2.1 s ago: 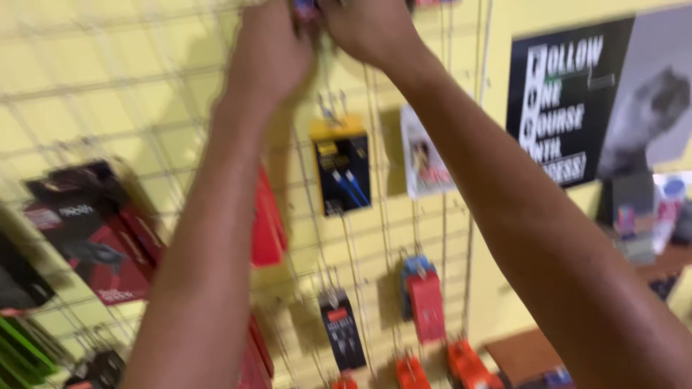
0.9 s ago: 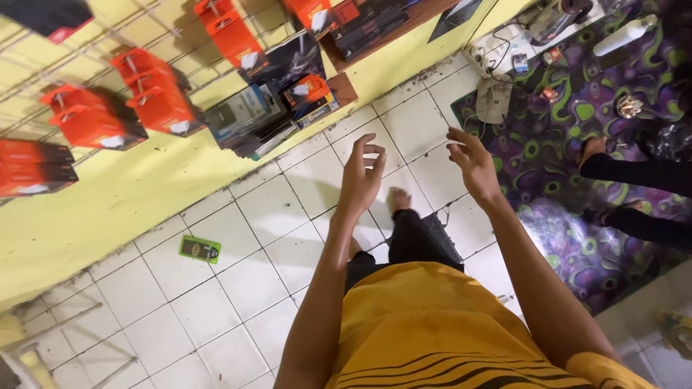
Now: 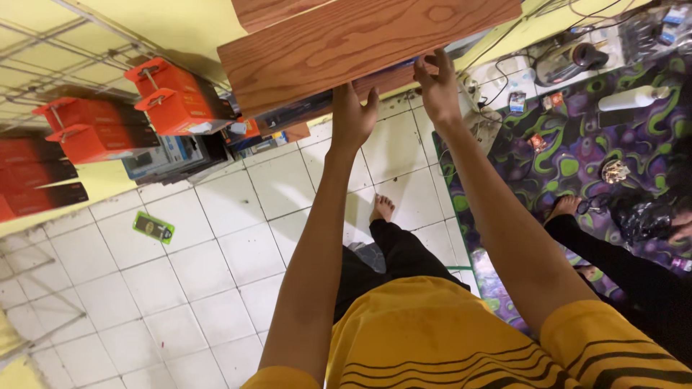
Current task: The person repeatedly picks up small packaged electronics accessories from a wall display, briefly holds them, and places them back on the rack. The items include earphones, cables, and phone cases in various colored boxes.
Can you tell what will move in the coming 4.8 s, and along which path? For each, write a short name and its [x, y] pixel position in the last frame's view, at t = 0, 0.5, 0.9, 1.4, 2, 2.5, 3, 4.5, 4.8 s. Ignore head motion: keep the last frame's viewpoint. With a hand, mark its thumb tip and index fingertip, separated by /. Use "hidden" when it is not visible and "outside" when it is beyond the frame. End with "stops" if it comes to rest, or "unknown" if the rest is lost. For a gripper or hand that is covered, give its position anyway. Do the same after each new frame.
gray USB cable box: hidden [394, 118] [294, 219] [122, 306] hidden hidden hidden hidden hidden
black and orange Pioneer earphone box: [297, 109] [297, 109] [297, 109] [297, 109] [297, 109] [297, 109] [297, 109] [297, 109] [295, 129]
left hand: [377, 88]/[350, 57] [381, 182]/[349, 147] [283, 253]/[265, 224] [125, 338]/[72, 306] unknown
right hand: [419, 60]/[438, 44] [403, 126]/[437, 96] [304, 225]/[307, 173] [171, 306]/[128, 272] unknown

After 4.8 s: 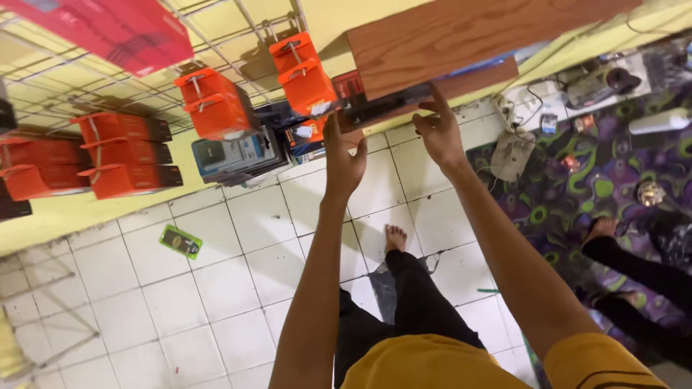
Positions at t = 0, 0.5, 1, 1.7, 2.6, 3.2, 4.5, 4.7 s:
black and orange Pioneer earphone box: [384, 105] [389, 105] [337, 199] [62, 316] hidden hidden hidden hidden
left hand: [365, 137]/[348, 122] [377, 160]/[344, 127] [325, 266]/[307, 245] [66, 365]/outside unknown
right hand: [417, 114]/[436, 83] [414, 122]/[435, 99] [351, 207]/[372, 160] [161, 314]/[132, 246] unknown

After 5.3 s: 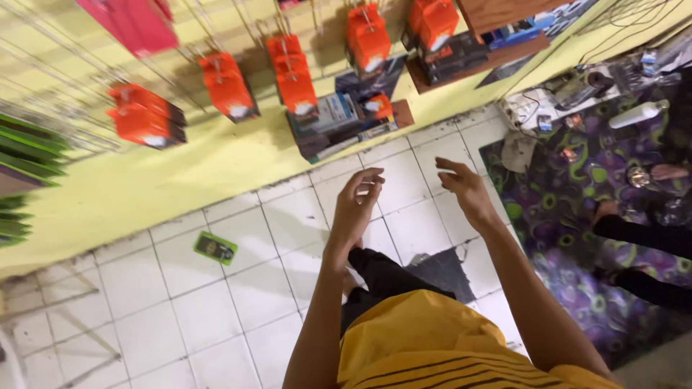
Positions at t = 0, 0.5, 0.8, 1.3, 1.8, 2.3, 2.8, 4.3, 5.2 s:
black and orange Pioneer earphone box: [452, 56] [452, 56] [441, 77] [454, 71] [417, 143] [306, 220] [254, 192] hidden hidden
left hand: [381, 183]/[382, 170] [424, 137]/[412, 118] [420, 102]/[396, 87] [442, 112]/[418, 81] [427, 212]/[400, 182] [308, 244]/[282, 221] [263, 225]/[228, 196] unknown
right hand: [442, 173]/[439, 157] [480, 107]/[488, 83] [463, 81]/[476, 55] [469, 83]/[481, 62] [424, 153]/[440, 128] [329, 223]/[309, 178] [290, 213]/[267, 155] unknown

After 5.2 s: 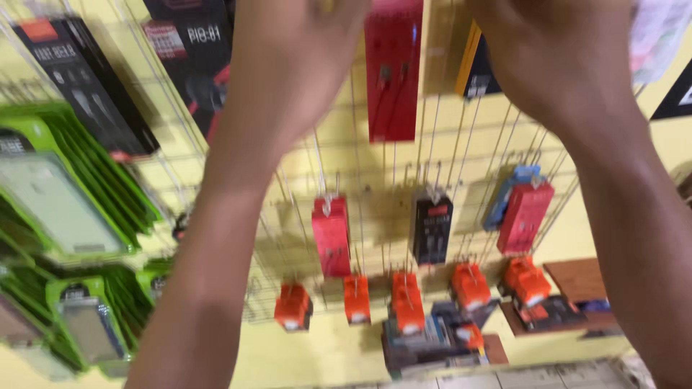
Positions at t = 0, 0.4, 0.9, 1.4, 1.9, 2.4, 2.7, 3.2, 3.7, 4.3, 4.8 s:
black and orange Pioneer earphone box: [549, 312] [549, 312] [549, 312] [550, 286] [553, 315] [514, 382] outside [383, 386] [320, 249] outside outside
left hand: [354, 37]/[336, 15] [402, 339]/[403, 315] outside/[491, 380] [527, 318]/[505, 293] [544, 373]/[510, 345] outside outside outside/[369, 384] [319, 292]/[278, 221] outside unknown
right hand: [491, 46]/[485, 32] [482, 319]/[475, 299] outside/[562, 380] [570, 313]/[579, 292] [559, 341]/[567, 320] outside/[517, 349] outside/[465, 372] outside/[408, 358] [355, 281]/[370, 193] outside unknown

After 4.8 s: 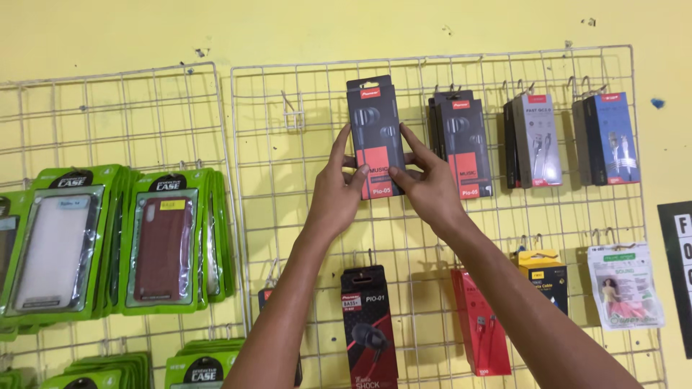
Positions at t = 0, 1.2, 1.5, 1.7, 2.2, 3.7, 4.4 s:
black and orange Pioneer earphone box: [375, 138] [367, 139] [370, 150] [374, 146] [396, 148] stops
left hand: [366, 168]/[346, 121] [356, 165]/[340, 125] [358, 173]/[342, 138] [363, 176]/[344, 140] [459, 372]/[448, 331] outside outside
right hand: [390, 172]/[403, 123] [384, 169]/[393, 129] [385, 177]/[394, 143] [387, 179]/[397, 143] [495, 372]/[490, 310] outside outside

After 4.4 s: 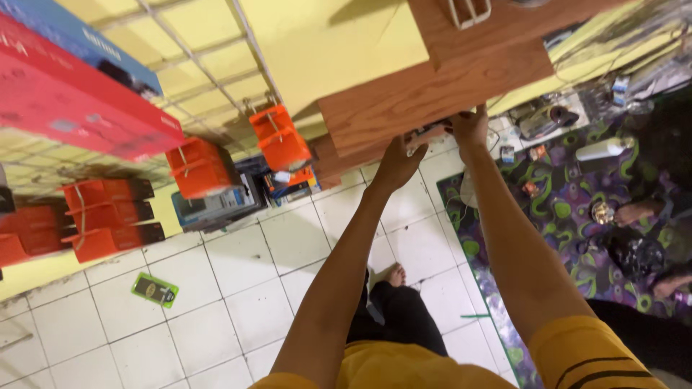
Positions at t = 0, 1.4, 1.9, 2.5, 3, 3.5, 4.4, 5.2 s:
blue and white Philips earphone box: [435, 130] outside hidden hidden hidden hidden hidden hidden
left hand: [426, 147]/[409, 122] outside unknown

